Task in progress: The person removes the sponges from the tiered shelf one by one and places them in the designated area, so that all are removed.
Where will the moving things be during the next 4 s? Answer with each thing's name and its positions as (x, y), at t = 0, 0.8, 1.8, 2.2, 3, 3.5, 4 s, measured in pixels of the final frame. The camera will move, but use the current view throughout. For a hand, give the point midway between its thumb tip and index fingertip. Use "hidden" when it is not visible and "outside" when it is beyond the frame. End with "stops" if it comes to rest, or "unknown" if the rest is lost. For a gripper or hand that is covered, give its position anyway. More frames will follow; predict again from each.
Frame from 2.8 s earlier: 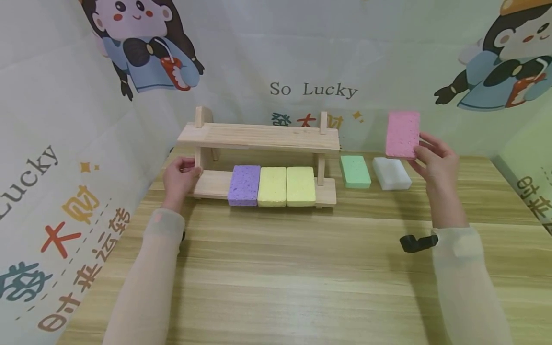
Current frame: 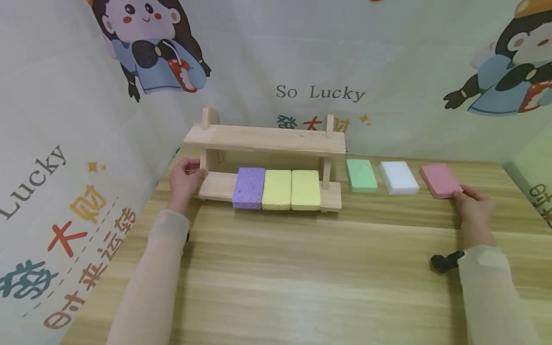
right hand: (434, 188) (431, 187) (428, 171) (396, 172) (360, 178) (344, 181) (333, 187)

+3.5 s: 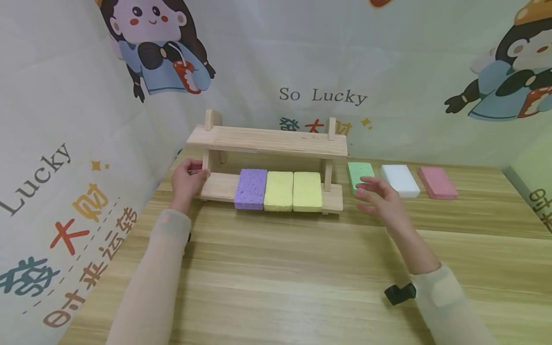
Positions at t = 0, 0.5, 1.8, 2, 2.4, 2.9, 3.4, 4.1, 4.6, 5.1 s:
yellow sponge: (308, 191) (308, 191) (308, 191) (307, 192) (311, 192) (320, 192) (337, 192) (355, 196) (365, 201) (370, 207)
right hand: (346, 183) (334, 189) (311, 193) (312, 194) (316, 195) (325, 197) (340, 197) (357, 202) (365, 206) (370, 210)

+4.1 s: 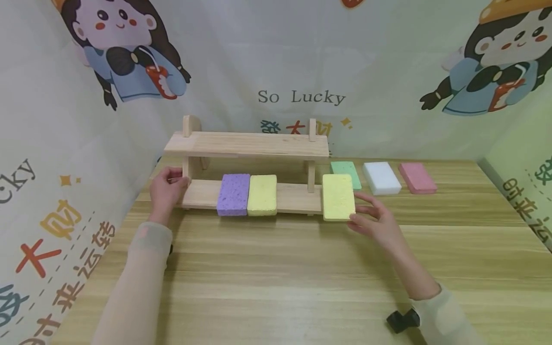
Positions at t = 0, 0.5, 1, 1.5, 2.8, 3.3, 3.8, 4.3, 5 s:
yellow sponge: (338, 196) (348, 200) (354, 206) (353, 211) stops
right hand: (341, 202) (349, 205) (354, 209) (353, 212) (360, 205) (352, 198) (340, 195) (328, 195) (303, 197)

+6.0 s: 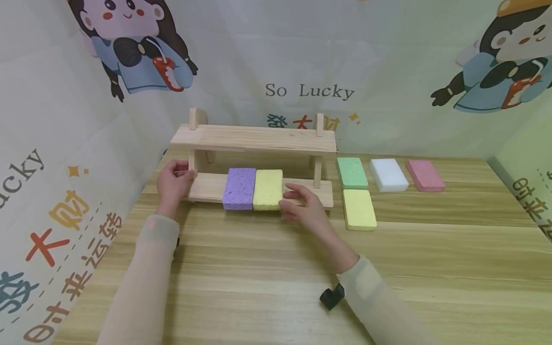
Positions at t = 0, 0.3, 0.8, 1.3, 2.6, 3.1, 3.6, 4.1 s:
yellow sponge: (268, 189) (268, 189) (272, 192) (281, 198) (332, 192) (358, 189) (378, 193) (396, 198)
right hand: (276, 192) (274, 191) (277, 194) (289, 199) (337, 196) (360, 196) (377, 198) (393, 203)

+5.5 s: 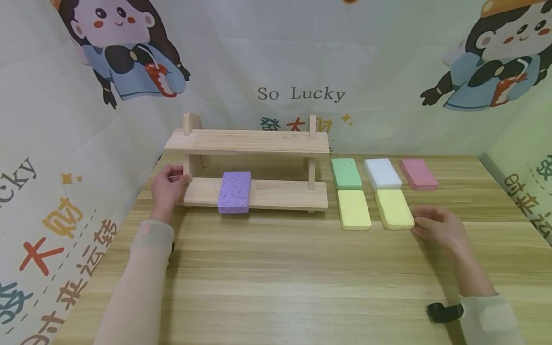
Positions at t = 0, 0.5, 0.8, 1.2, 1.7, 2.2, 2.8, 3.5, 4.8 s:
right hand: (394, 212) (393, 201) (378, 195) (357, 192) (331, 189) (300, 190) (267, 192) (242, 193) unknown

